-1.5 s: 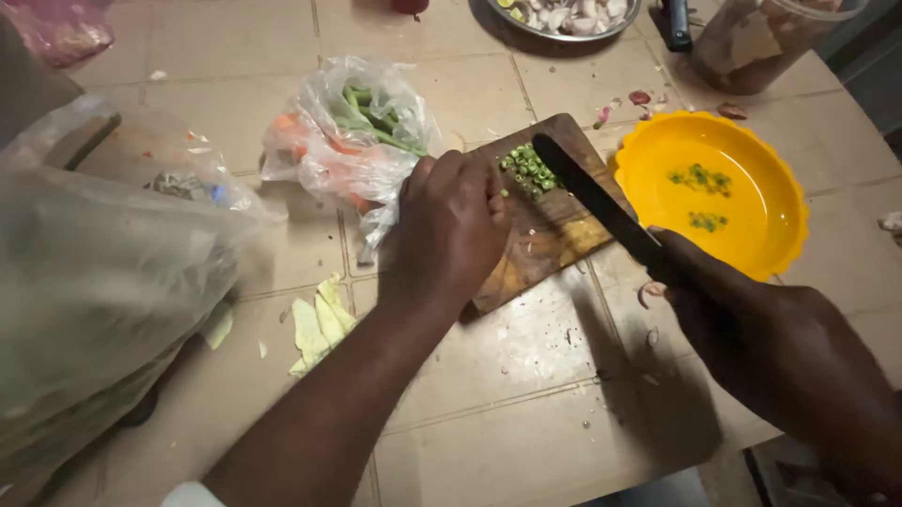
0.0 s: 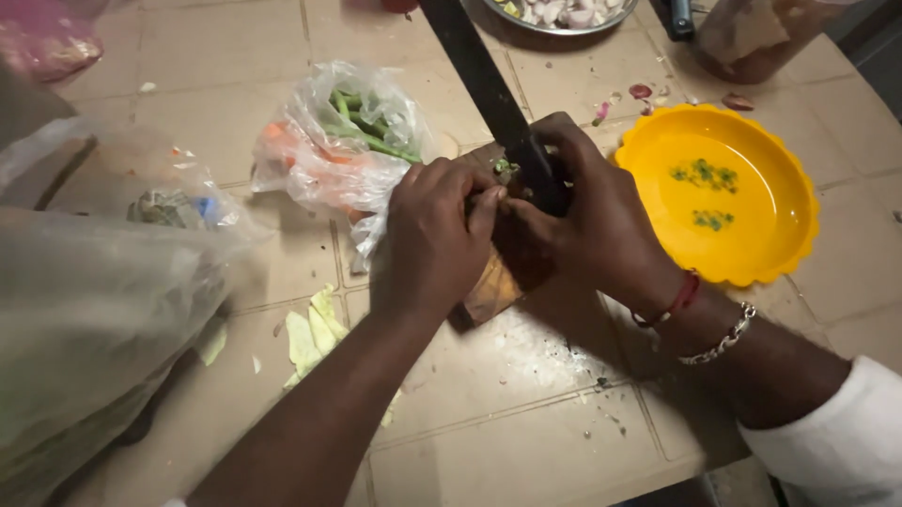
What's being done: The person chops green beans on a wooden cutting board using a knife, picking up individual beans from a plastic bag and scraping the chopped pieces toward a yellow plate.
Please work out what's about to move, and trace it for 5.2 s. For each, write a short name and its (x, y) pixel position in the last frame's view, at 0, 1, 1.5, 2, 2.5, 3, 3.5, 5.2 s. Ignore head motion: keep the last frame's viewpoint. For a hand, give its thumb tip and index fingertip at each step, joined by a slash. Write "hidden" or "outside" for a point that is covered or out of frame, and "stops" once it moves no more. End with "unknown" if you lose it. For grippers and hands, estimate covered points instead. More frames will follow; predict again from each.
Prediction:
black-handled knife: (505, 120) (629, 52) (625, 64) (622, 63) (619, 69) (599, 84) (553, 111) (484, 217)
pale cabbage leaf scraps: (316, 335) (316, 335) (316, 335) (316, 335) (316, 335) (372, 377) (413, 283) hidden
left hand: (495, 191)/(478, 193) (494, 187)/(485, 191) (463, 161)/(453, 163) (404, 225)/(367, 236) (404, 131)/(389, 113) (374, 400)/(348, 319) (386, 289)/(388, 258) (480, 191)/(497, 155)
right hand: (510, 206)/(533, 144) (606, 129)/(633, 71) (603, 132)/(628, 76) (605, 138)/(631, 83) (601, 136)/(621, 91) (597, 132)/(612, 95) (569, 172)/(573, 115) unknown

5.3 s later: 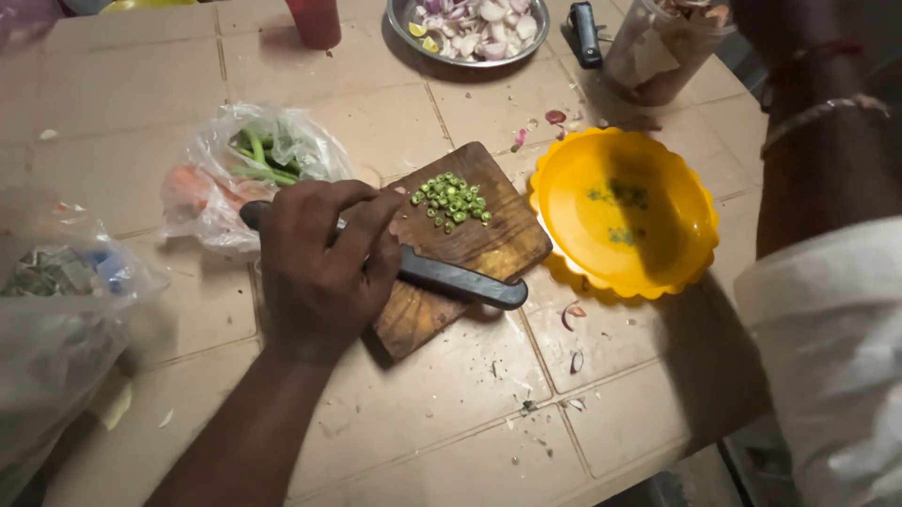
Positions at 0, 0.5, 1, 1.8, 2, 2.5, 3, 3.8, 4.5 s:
black-handled knife: (388, 258) (387, 255) (388, 257) (370, 256) (378, 253) (494, 98) (478, 120) (454, 249) (460, 264)
long green bean: (271, 175) (271, 175) (271, 175) (271, 175) (272, 206) (251, 168) (335, 273) (302, 271) (301, 269)
left hand: (383, 231)/(394, 196) (383, 231)/(396, 193) (373, 221)/(379, 181) (248, 200)/(260, 161) (237, 198)/(263, 160) (228, 149)/(225, 142) (327, 262)/(337, 241) (346, 257)/(337, 229) (352, 244)/(343, 231)

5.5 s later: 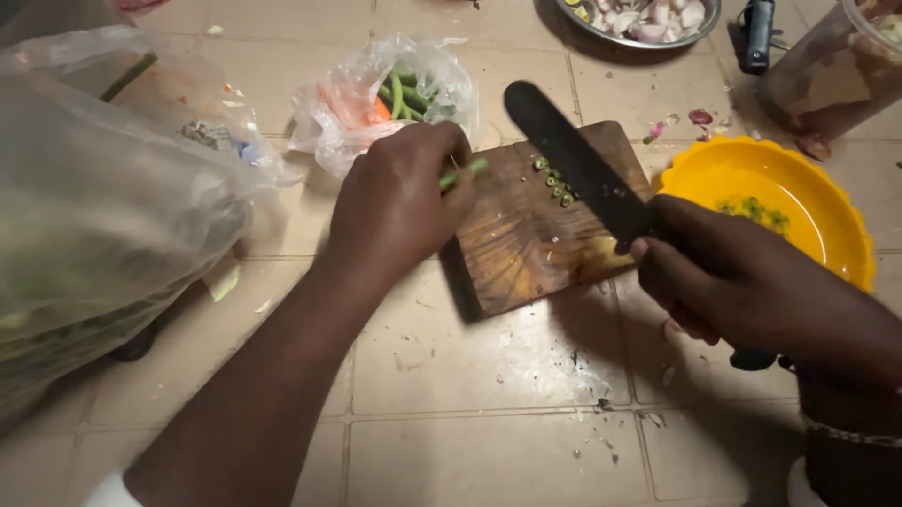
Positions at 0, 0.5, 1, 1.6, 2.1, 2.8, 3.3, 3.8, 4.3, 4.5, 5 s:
black-handled knife: (615, 206) (602, 194) (595, 200) (679, 119) (614, 136) (768, 127) (589, 185) (580, 218) (584, 219) stops
long green bean: (461, 175) (398, 125) (423, 84) (503, 200) hidden hidden (493, 182) stops
left hand: (468, 171)/(454, 158) (425, 105)/(442, 97) (478, 129)/(476, 111) (558, 188)/(552, 197) (565, 187)/(572, 220) (491, 173)/(510, 130) (487, 197)/(480, 179) stops
right hand: (635, 249)/(637, 257) (629, 239)/(666, 207) (624, 243)/(672, 237) (627, 219)/(636, 198) (603, 229)/(610, 198) (727, 131)/(726, 120) (627, 222)/(633, 213) (618, 268)/(631, 236) (623, 270)/(642, 250) (630, 270)/(644, 254) (637, 273)/(649, 256)

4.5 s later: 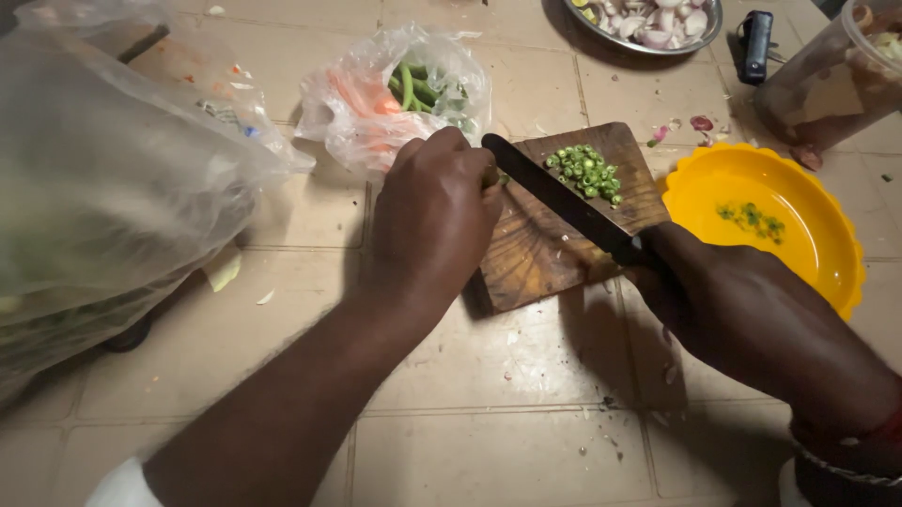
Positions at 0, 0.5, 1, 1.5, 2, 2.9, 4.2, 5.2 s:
black-handled knife: (592, 225) (594, 227) (575, 229) (631, 274) (594, 257) (613, 283) (620, 286) (573, 251)
right hand: (636, 277)/(649, 261) (643, 280)/(654, 263) (615, 283)/(621, 258) (678, 338)/(696, 329) (617, 320)/(648, 313) (650, 350)/(672, 331) (669, 357)/(684, 344) (612, 319)/(627, 307)

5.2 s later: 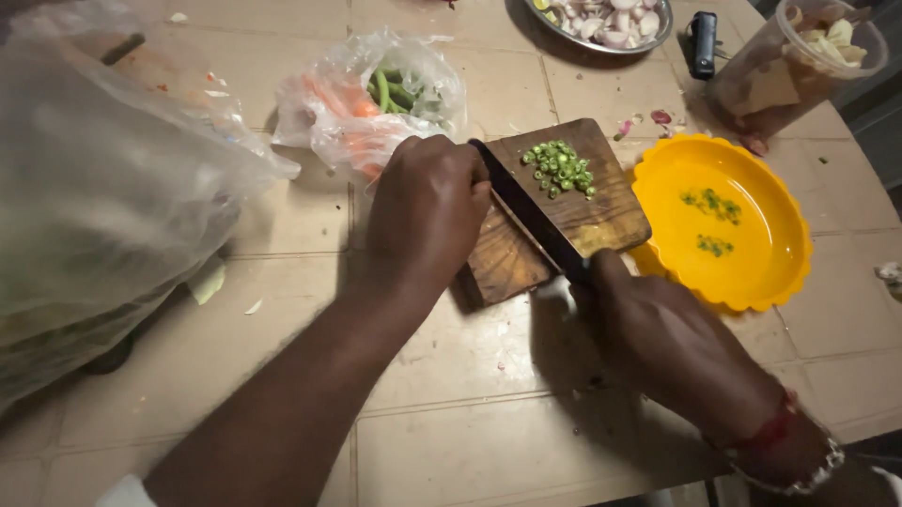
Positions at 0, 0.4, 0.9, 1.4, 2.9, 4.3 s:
black-handled knife: (552, 241) (593, 258) (570, 256) (564, 250) (583, 269) (550, 237)
right hand: (592, 302)/(605, 290) (623, 318)/(646, 311) (592, 313)/(620, 302) (585, 313)/(613, 297) (615, 331)/(637, 320) (576, 297)/(598, 288)

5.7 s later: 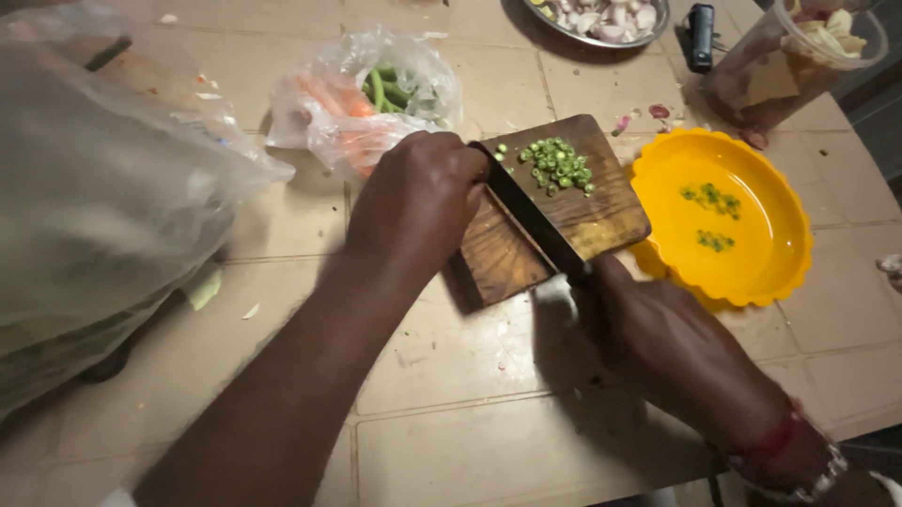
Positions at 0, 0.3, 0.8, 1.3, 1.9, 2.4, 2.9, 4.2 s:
black-handled knife: (552, 242) (580, 255) (559, 244) (572, 256) (563, 252) (549, 242) (571, 261) (566, 261)
left hand: (476, 189)/(474, 175) (474, 187)/(475, 173) (480, 187)/(472, 181) (482, 186)/(486, 163) (473, 192)/(469, 184) (478, 190)/(474, 182) (480, 199)/(475, 187) (473, 209)/(476, 190)
right hand: (589, 308)/(603, 294) (599, 319)/(627, 307) (580, 302)/(602, 291) (603, 320)/(620, 304) (581, 314)/(613, 307) (571, 298)/(593, 286) (609, 331)/(618, 315) (610, 334)/(617, 319)

